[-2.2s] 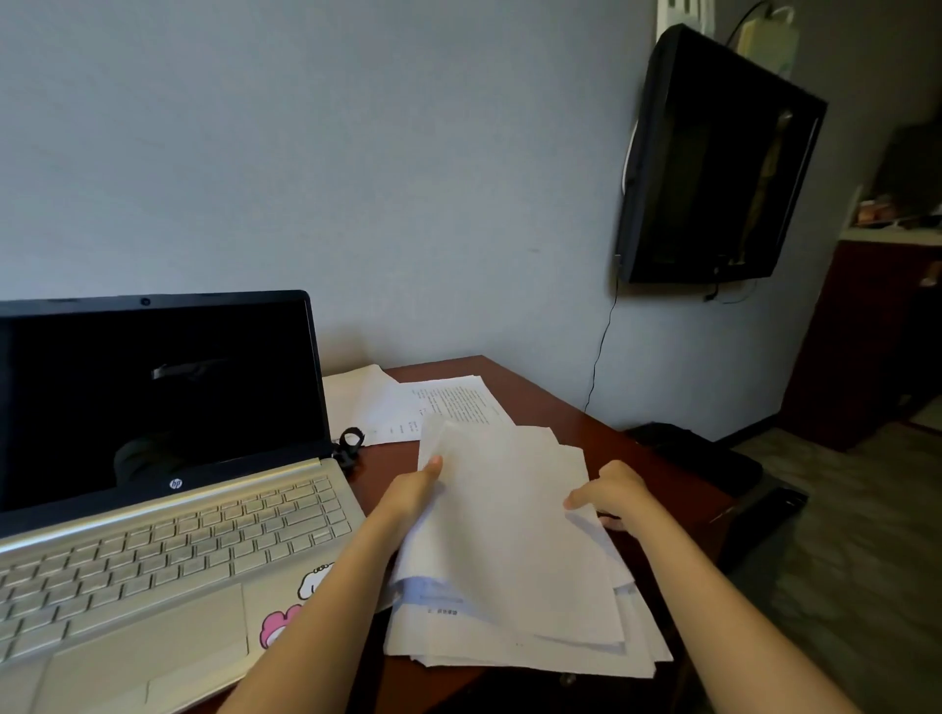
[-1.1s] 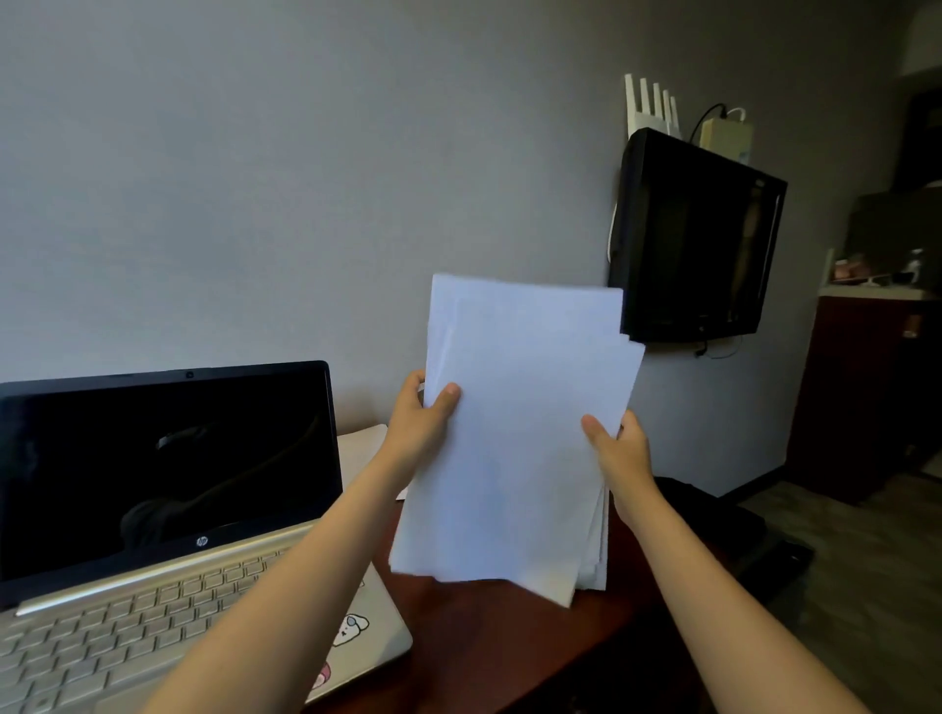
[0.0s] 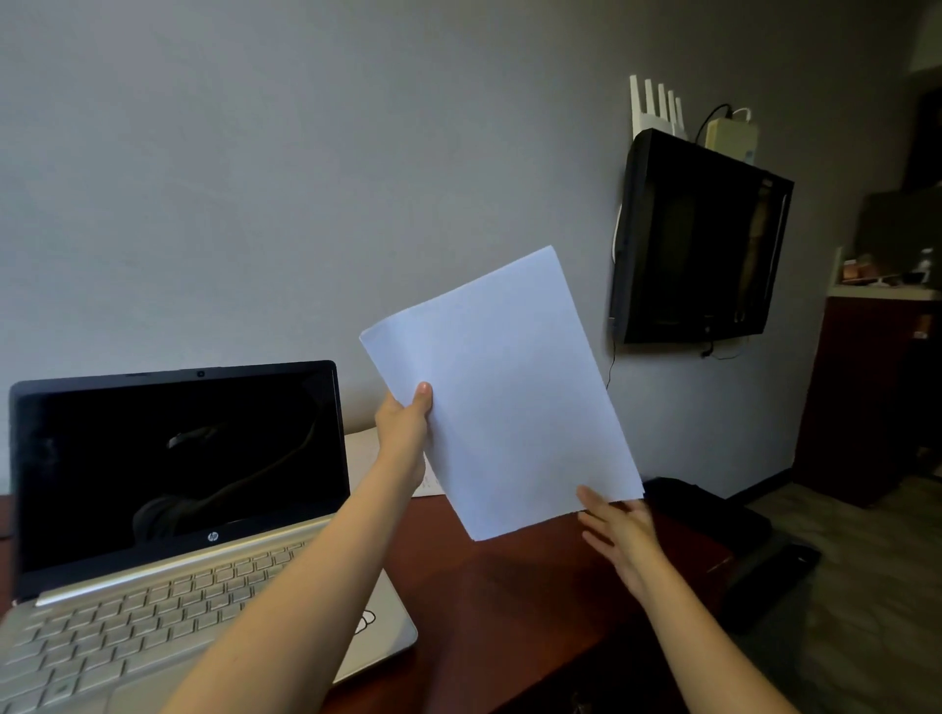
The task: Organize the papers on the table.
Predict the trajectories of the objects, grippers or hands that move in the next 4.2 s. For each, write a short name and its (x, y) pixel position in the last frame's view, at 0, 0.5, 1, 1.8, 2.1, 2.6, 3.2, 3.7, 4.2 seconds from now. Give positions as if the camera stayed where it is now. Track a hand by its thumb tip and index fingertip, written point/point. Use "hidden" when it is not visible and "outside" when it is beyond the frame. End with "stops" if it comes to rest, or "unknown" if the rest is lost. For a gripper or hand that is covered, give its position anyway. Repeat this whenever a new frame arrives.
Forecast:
stack of white papers: (503, 395) (529, 466) (534, 485) (500, 468) (441, 466) (219, 526) outside outside outside
left hand: (424, 386)/(422, 373) (418, 432)/(402, 408) (438, 438)/(432, 425) (385, 434)/(370, 403) (304, 441)/(296, 388) (43, 531)/outside outside unknown
right hand: (576, 495)/(598, 489) (625, 476)/(622, 471) (624, 465)/(626, 458) (603, 463)/(591, 456) (553, 464)/(542, 459) (375, 492)/(369, 475) (4, 591)/(5, 569) outside outside

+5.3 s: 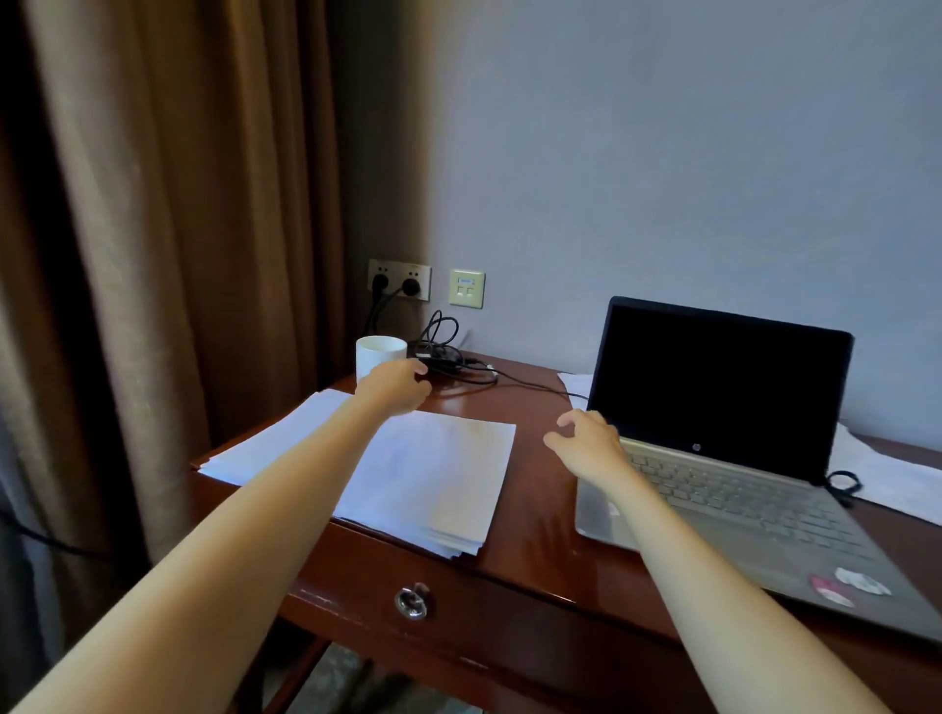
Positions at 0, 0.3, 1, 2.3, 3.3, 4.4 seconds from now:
white papers with printed text: (888, 476) (888, 476) (888, 476) (888, 476) outside outside
left hand: (421, 380)/(423, 369) (532, 384)/(521, 373) (781, 439)/(747, 428) (922, 523)/(880, 504) outside outside
right hand: (548, 430)/(556, 418) (612, 430)/(625, 405) (841, 489)/(853, 468) outside outside outside

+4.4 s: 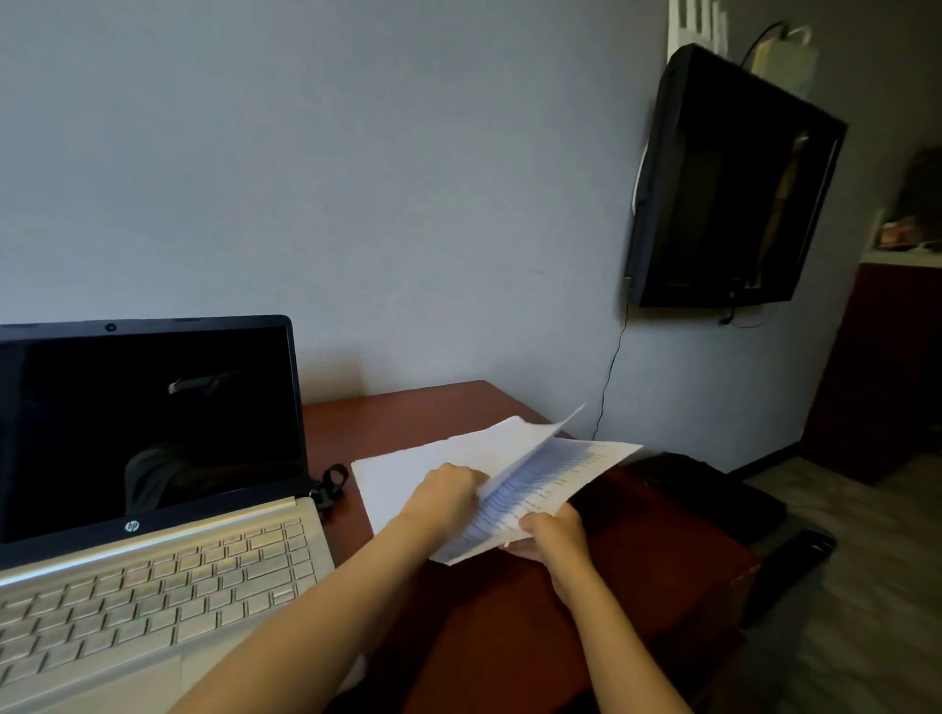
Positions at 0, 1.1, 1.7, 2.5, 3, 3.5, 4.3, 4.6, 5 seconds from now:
white papers with printed text: (493, 478) (514, 447) (501, 439) (488, 420) (490, 421) (463, 354) (490, 459) (480, 446) (404, 431)
left hand: (474, 489)/(476, 487) (430, 438)/(415, 422) (440, 381)/(435, 382) (424, 363)/(410, 346) (425, 388)/(422, 377) (390, 382)/(390, 374) (387, 456)/(380, 436) (354, 433)/(337, 404) (289, 532)/(353, 445)
right hand: (522, 531)/(521, 497) (590, 496)/(590, 468) (576, 423)/(584, 404) (576, 388)/(576, 387) (544, 430)/(556, 407) (562, 451)/(569, 436) (605, 458)/(598, 447) (603, 438)/(589, 432) (518, 445)/(512, 437)

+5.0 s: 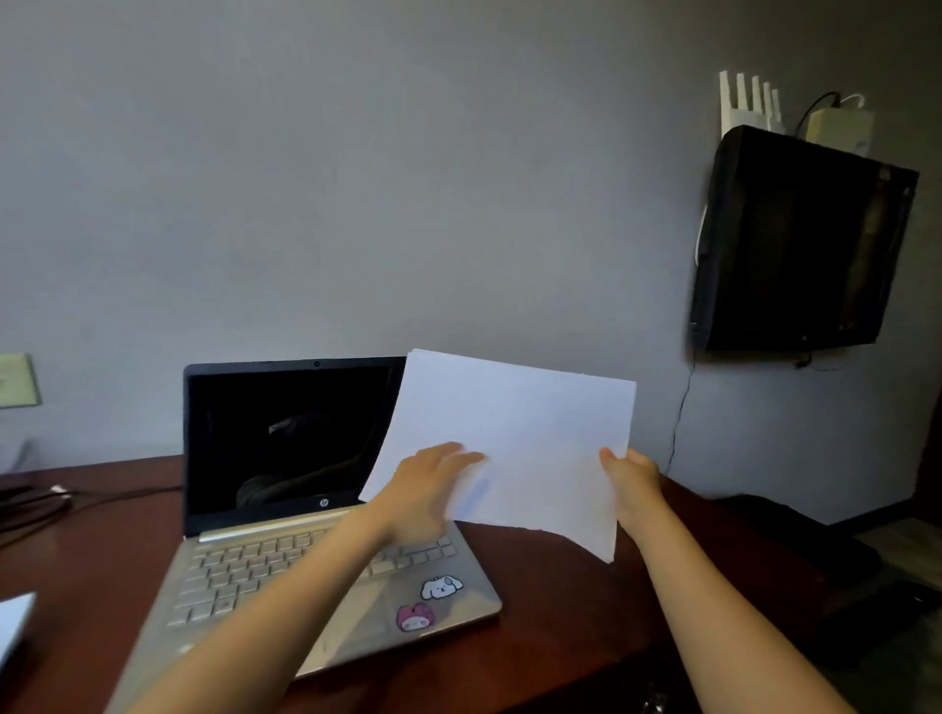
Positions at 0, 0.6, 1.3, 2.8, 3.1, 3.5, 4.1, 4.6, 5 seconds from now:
white papers with printed text: (508, 446) (328, 468) outside outside stops
sheets with printed tables: hidden hidden hidden hidden hidden hidden hidden (173, 521) (109, 512)
left hand: (441, 507)/(481, 449) (206, 548)/(307, 500) outside (47, 556)/(79, 539) (134, 524)/(143, 522) (182, 493)/(191, 508) (199, 490)/(214, 492) (158, 497)/(154, 500) (63, 480)/(67, 475)
right hand: (601, 455)/(595, 451) (419, 483)/(420, 480) (30, 596)/(60, 584) (153, 547)/(143, 543) (165, 534)/(150, 522) (209, 570)/(196, 544) (189, 533)/(175, 521) (186, 526)/(169, 511) (151, 522)/(132, 503)

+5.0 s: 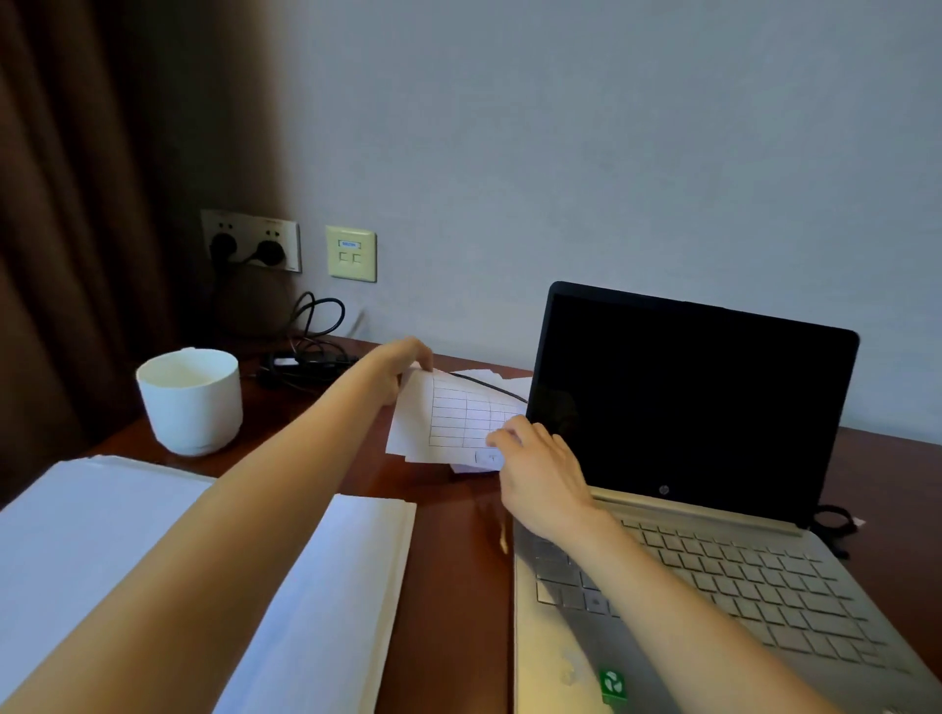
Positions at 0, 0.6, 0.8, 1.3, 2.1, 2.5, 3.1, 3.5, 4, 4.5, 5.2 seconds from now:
sheets with printed tables: (456, 420) (428, 417) (432, 386) (421, 384) (350, 515) (286, 540) (354, 538) (345, 415) (299, 405) (277, 428) (142, 657)
white paper sheet: (474, 468) (474, 468) (474, 468) (420, 444) (461, 482) (455, 535) outside outside hidden hidden hidden
left hand: (428, 377)/(424, 370) (361, 378)/(361, 368) (357, 349)/(356, 341) (342, 361)/(342, 348) (257, 458)/(266, 464) (203, 479)/(197, 474) (257, 485)/(236, 480) (232, 400)/(218, 376) (209, 365)/(188, 335) (85, 400)/outside (214, 533)/(265, 469)
right hand: (507, 454)/(485, 424) (483, 466)/(481, 491) (435, 471)/(441, 432) (431, 444)/(438, 435) (462, 497)/(452, 497) (505, 516)/(499, 526) (481, 493)/(461, 491) (464, 430)/(458, 402) (437, 388)/(438, 367) (449, 440)/(424, 438) (295, 513)/(321, 535)

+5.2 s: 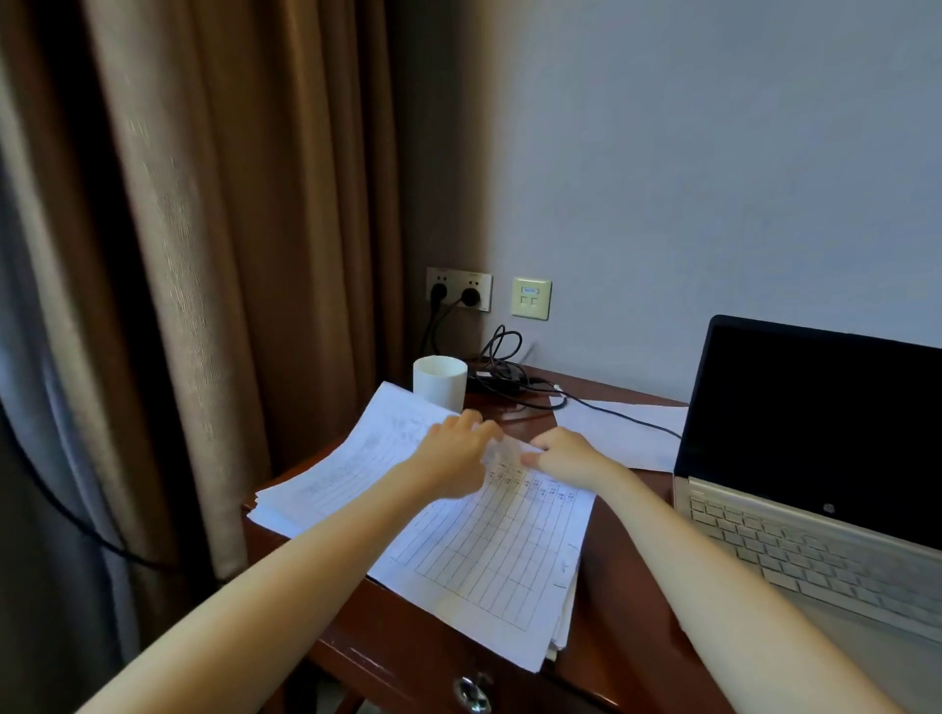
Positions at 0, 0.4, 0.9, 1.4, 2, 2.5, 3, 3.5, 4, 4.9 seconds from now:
white paper sheet: (626, 431) (626, 431) (619, 420) (612, 393) (601, 410) (502, 417) (418, 458) (428, 518) (436, 522) (425, 530)
left hand: (476, 457)/(501, 426) (487, 465)/(501, 448) (573, 429)/(559, 428) (575, 388)/(579, 411) (540, 409)/(554, 403) (446, 408)/(454, 399) (340, 446)/(331, 435) (293, 492)/(278, 474) (326, 458)/(314, 459) (327, 479)/(258, 477)
right hand: (518, 458)/(537, 472) (563, 456)/(563, 438) (610, 451)/(597, 421) (647, 398)/(629, 394) (601, 433)/(586, 415) (613, 475)/(606, 454) (526, 490)/(508, 494) (472, 601)/(495, 611) (524, 526)/(575, 508) (515, 518)/(522, 509)

